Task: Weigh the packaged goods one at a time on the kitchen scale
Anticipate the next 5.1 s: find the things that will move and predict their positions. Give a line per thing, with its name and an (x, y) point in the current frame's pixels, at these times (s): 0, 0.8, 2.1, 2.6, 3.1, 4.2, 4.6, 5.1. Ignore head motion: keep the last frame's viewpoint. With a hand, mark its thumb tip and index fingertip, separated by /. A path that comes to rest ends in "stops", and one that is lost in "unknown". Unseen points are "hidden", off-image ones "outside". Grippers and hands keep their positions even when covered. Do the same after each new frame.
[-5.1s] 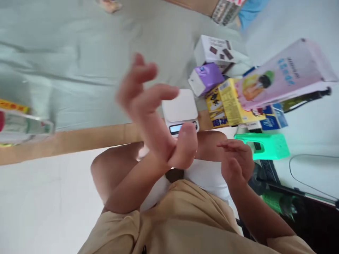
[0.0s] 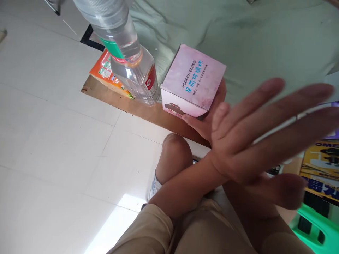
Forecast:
yellow cream puff snack box: hidden hidden outside outside (322, 133) (322, 133) (317, 134) (283, 116)

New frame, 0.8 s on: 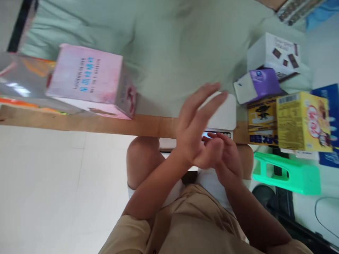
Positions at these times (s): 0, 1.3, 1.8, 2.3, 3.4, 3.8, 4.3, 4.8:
yellow cream puff snack box: (303, 121) outside (253, 107) (240, 100) (240, 100) (237, 102) (201, 96) (157, 99)
left hand: (220, 148)/(235, 94) (315, 152)/(318, 143) unknown
right hand: (220, 159)/(225, 142) (304, 173)/outside (247, 147)/(265, 124) (259, 138)/(258, 124) (246, 139)/(253, 121) unknown

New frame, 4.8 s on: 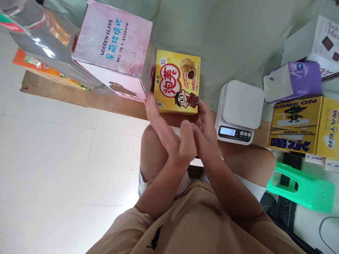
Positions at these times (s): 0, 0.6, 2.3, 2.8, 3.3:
yellow cream puff snack box: (177, 82) (165, 77) stops
yellow WATER box: (306, 127) (306, 127) (292, 143) outside (294, 83)
right hand: (188, 124)/(197, 99) (268, 168)/(266, 150) (308, 175)/(308, 164) unknown

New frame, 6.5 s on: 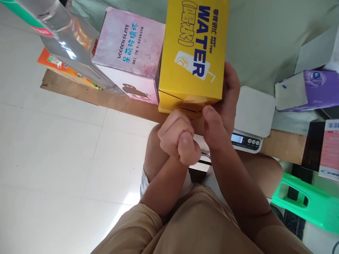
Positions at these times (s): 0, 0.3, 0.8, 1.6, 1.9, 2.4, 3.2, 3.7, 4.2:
yellow WATER box: (193, 53) (190, 54) (181, 48) stops
blue toothpaste box: outside outside outside outside outside outside (288, 98) (275, 95) (275, 95)
left hand: (190, 129)/(187, 141) (169, 115)/(178, 133) (209, 135)/(205, 146) outside outside unknown
right hand: (204, 110)/(222, 64) (206, 113)/(215, 73) (244, 154)/(256, 127) outside unknown

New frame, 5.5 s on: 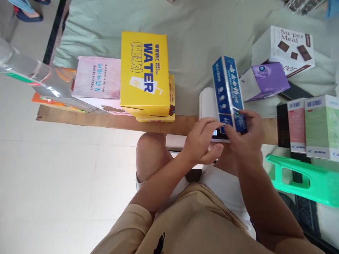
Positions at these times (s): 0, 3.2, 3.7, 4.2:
blue toothpaste box: (229, 95) hidden hidden (91, 55)
left hand: (221, 148)/(225, 126) (197, 132)/(200, 145) (192, 132)/(198, 143) (197, 129)/(198, 143)

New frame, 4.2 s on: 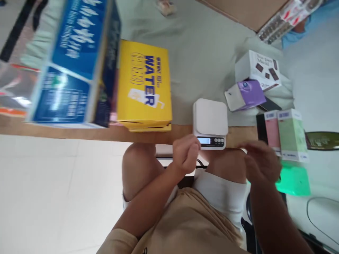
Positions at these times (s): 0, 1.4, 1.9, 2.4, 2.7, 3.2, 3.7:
green toothpaste box: (292, 135) outside (228, 112) (223, 111) stops
left hand: (199, 143)/(198, 156) outside/(328, 150) (246, 153)/(232, 116) (206, 133)/(199, 134) (204, 127)/(188, 142) (207, 130)/(191, 142) (208, 132)/(190, 143)
right hand: (243, 153)/(245, 142) outside (237, 142)/(232, 119) (258, 147)/(247, 129) (257, 142)/(241, 133) (243, 139)/(232, 128) unknown

